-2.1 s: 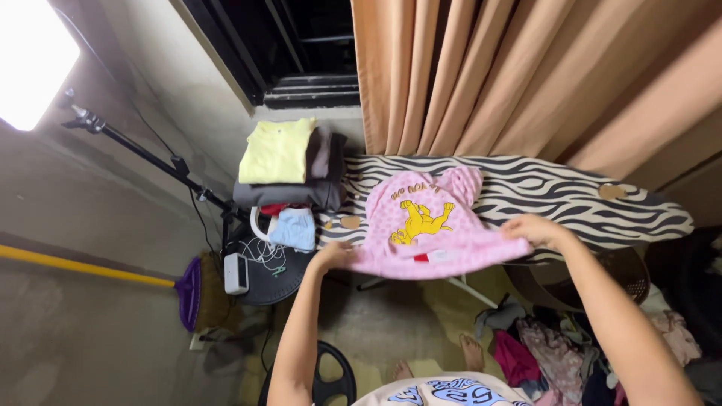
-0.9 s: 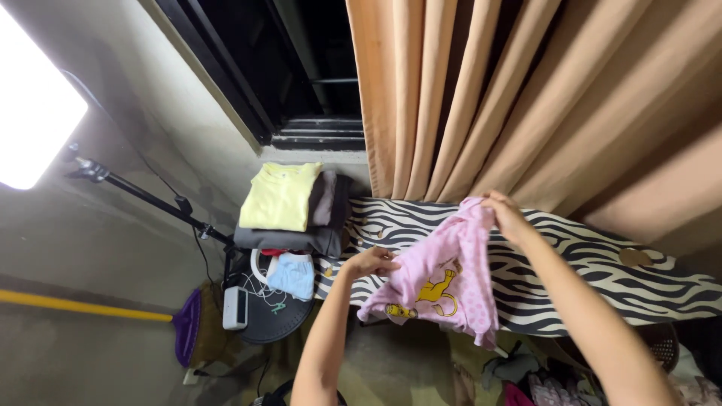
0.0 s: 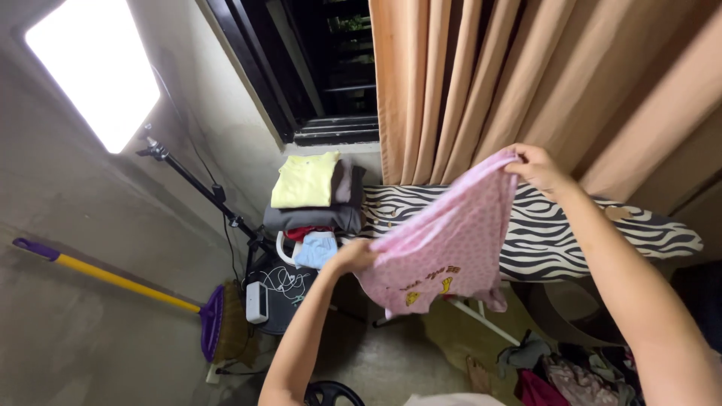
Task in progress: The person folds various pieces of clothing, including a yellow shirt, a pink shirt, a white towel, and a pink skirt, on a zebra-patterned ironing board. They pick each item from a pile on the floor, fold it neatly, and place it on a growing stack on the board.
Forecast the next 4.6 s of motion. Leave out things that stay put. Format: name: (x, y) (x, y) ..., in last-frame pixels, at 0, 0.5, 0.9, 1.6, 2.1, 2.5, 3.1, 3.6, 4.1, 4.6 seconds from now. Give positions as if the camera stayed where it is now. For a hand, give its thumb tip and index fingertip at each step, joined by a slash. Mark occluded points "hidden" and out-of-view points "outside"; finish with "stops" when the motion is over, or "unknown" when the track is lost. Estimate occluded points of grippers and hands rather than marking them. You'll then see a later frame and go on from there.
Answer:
pink dotted shirt with yellow lion print: (446, 242) (432, 241) (434, 239) (416, 233) (481, 232) (476, 253) (474, 258) (474, 228) (467, 251) (455, 261)
left hand: (381, 253)/(376, 249) (372, 230)/(354, 226) (328, 227)/(323, 222) (317, 194)/(324, 187) (501, 195)/(495, 168) (415, 241)/(413, 229) (367, 245)/(362, 242) (385, 201)/(382, 191) (366, 204)/(359, 196) (364, 239)/(354, 225)
right hand: (506, 167)/(498, 157) (538, 191)/(529, 187) (532, 192)/(516, 187) (502, 174)/(496, 169) (596, 230)/(598, 222) (533, 224)/(536, 208) (526, 198)/(530, 198) (578, 161)/(574, 165) (571, 177)/(571, 178) (532, 242)/(564, 234)

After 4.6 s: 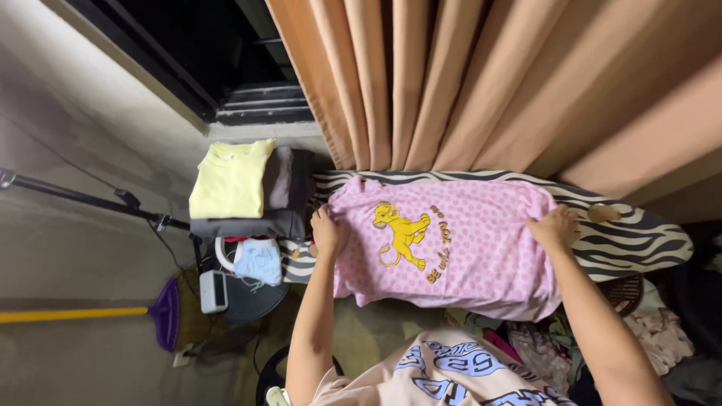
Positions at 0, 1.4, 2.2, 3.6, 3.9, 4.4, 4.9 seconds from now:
pink dotted shirt with yellow lion print: (440, 242) (471, 136) (451, 203) (438, 239) (441, 229) (443, 222) (405, 226)
left hand: (338, 219)/(325, 204) (282, 149)/(279, 141) (379, 230)/(378, 217) (341, 214)/(336, 207) (327, 226)/(325, 211) (409, 228)/(398, 206) (403, 216)/(398, 209)
right hand: (526, 218)/(563, 209) (660, 132)/(658, 126) (487, 212)/(486, 195) (541, 187)/(536, 186) (559, 192)/(551, 184) (540, 201)/(559, 198) (425, 213)/(431, 199)

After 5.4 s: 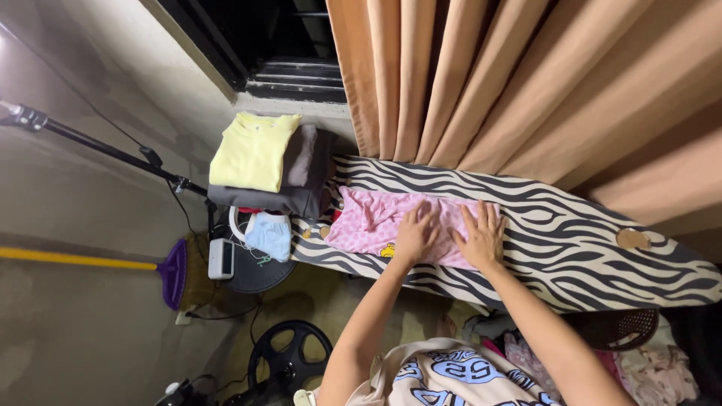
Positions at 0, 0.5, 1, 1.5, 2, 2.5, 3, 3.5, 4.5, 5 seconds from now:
pink dotted shirt with yellow lion print: (412, 228) (412, 224) (414, 224) (389, 222) (384, 216) (326, 205) (223, 167) (219, 145) (181, 178) (181, 178)
left hand: (436, 229)/(435, 208) (429, 231)/(434, 216) (422, 235)/(430, 218) (359, 212)/(367, 205) (365, 230)/(369, 216) (298, 184)/(326, 187) (192, 166)/(220, 161) (197, 170)/(195, 161) (377, 237)/(380, 227) (542, 324)/(560, 299)
right hand: (452, 233)/(462, 205) (449, 229)/(462, 204) (456, 227)/(475, 204) (431, 213)/(440, 197) (415, 207)/(438, 207) (324, 232)/(322, 214) (255, 159)/(256, 152) (253, 152)/(257, 126) (439, 238)/(443, 223) (683, 397)/(703, 387)

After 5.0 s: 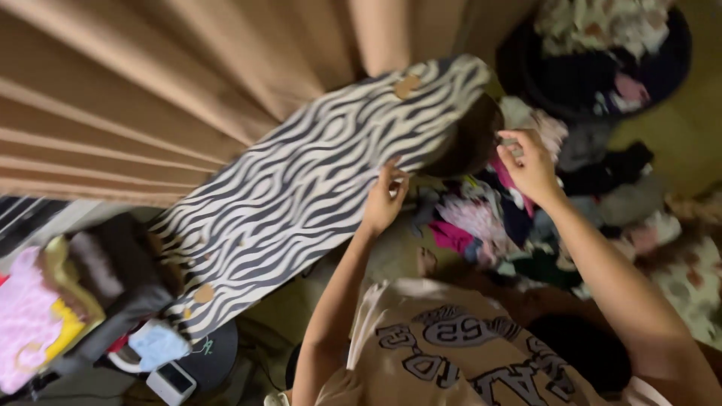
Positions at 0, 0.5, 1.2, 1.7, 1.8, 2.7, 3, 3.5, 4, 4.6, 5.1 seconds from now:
white cloth with rainbow and sun print: (516, 113) (516, 113) (516, 113) (500, 153) (500, 155) (533, 161) (523, 157) (508, 174) (518, 160) (535, 183) (418, 182)
left hand: (405, 182)/(398, 156) (477, 165)/(479, 137) (508, 179)/(508, 165) (492, 189)/(491, 186) (499, 188)/(490, 184) (525, 173)/(526, 171) (510, 183)/(507, 181) (495, 189)/(488, 175) (512, 188)/(509, 182) (506, 145)/(510, 141) (382, 147)/(378, 141)
right hand: (500, 148)/(502, 133) (588, 173)/(600, 159) (570, 194)/(584, 185) (509, 202)/(514, 199) (508, 203)/(506, 199) (532, 186)/(538, 182) (517, 196)/(528, 191) (502, 197)/(505, 199) (535, 182)/(537, 179) (528, 163)/(538, 141) (464, 150)/(462, 140)

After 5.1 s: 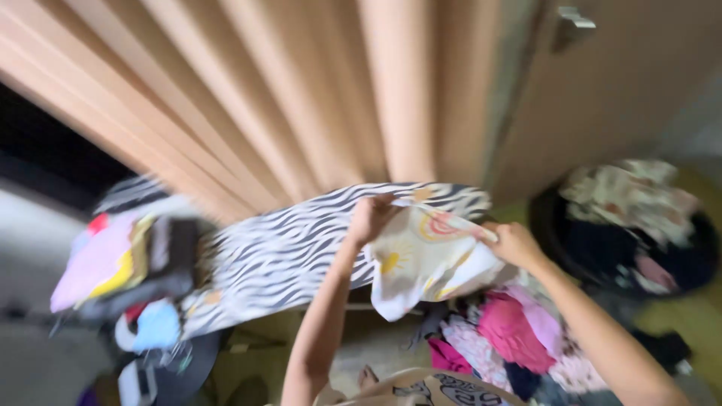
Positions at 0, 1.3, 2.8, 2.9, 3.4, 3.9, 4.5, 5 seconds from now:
white cloth with rainbow and sun print: (429, 257) (295, 262) (321, 253) (323, 255) (318, 254) (320, 257) (324, 260) (323, 264)
left hand: (399, 209)/(397, 203) (142, 246)/(134, 235) (337, 247)/(338, 255) (338, 248)/(337, 257) (338, 242)/(329, 238) (327, 223)/(328, 223) (303, 222)/(300, 221) (307, 224)/(305, 221)
right hand: (478, 237)/(478, 229) (365, 195)/(364, 193) (355, 241)/(357, 229) (351, 242)/(359, 231) (350, 225)/(354, 225) (340, 226)/(345, 215) (331, 211)/(327, 210) (332, 213)/(326, 216)

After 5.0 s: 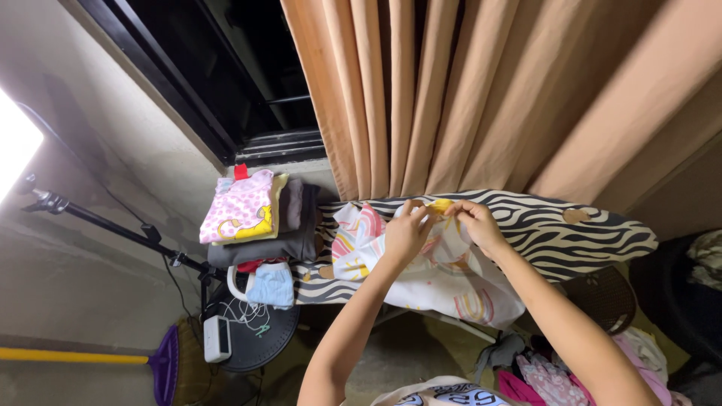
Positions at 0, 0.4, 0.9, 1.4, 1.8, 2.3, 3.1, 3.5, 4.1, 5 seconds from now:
white cloth with rainbow and sun print: (426, 259) (422, 259) (418, 260) (430, 241) (431, 191) (448, 200) (421, 263) (421, 264) (449, 256) (403, 255)
left hand: (435, 220)/(432, 215) (436, 213)/(435, 215) (439, 220)/(441, 220) (320, 205)/(318, 206) (256, 154)/(251, 142) (258, 205)/(254, 196) (262, 236)/(264, 241) (367, 239)/(363, 229) (379, 236)/(373, 226) (349, 253)/(339, 242)
right hand: (455, 214)/(447, 214) (443, 219)/(448, 209) (445, 226)/(445, 212) (555, 182)/(556, 180) (619, 114)/(616, 105) (667, 173)/(663, 168) (552, 204)/(547, 207) (522, 225)/(544, 225) (572, 222)/(567, 232) (382, 240)/(382, 225)

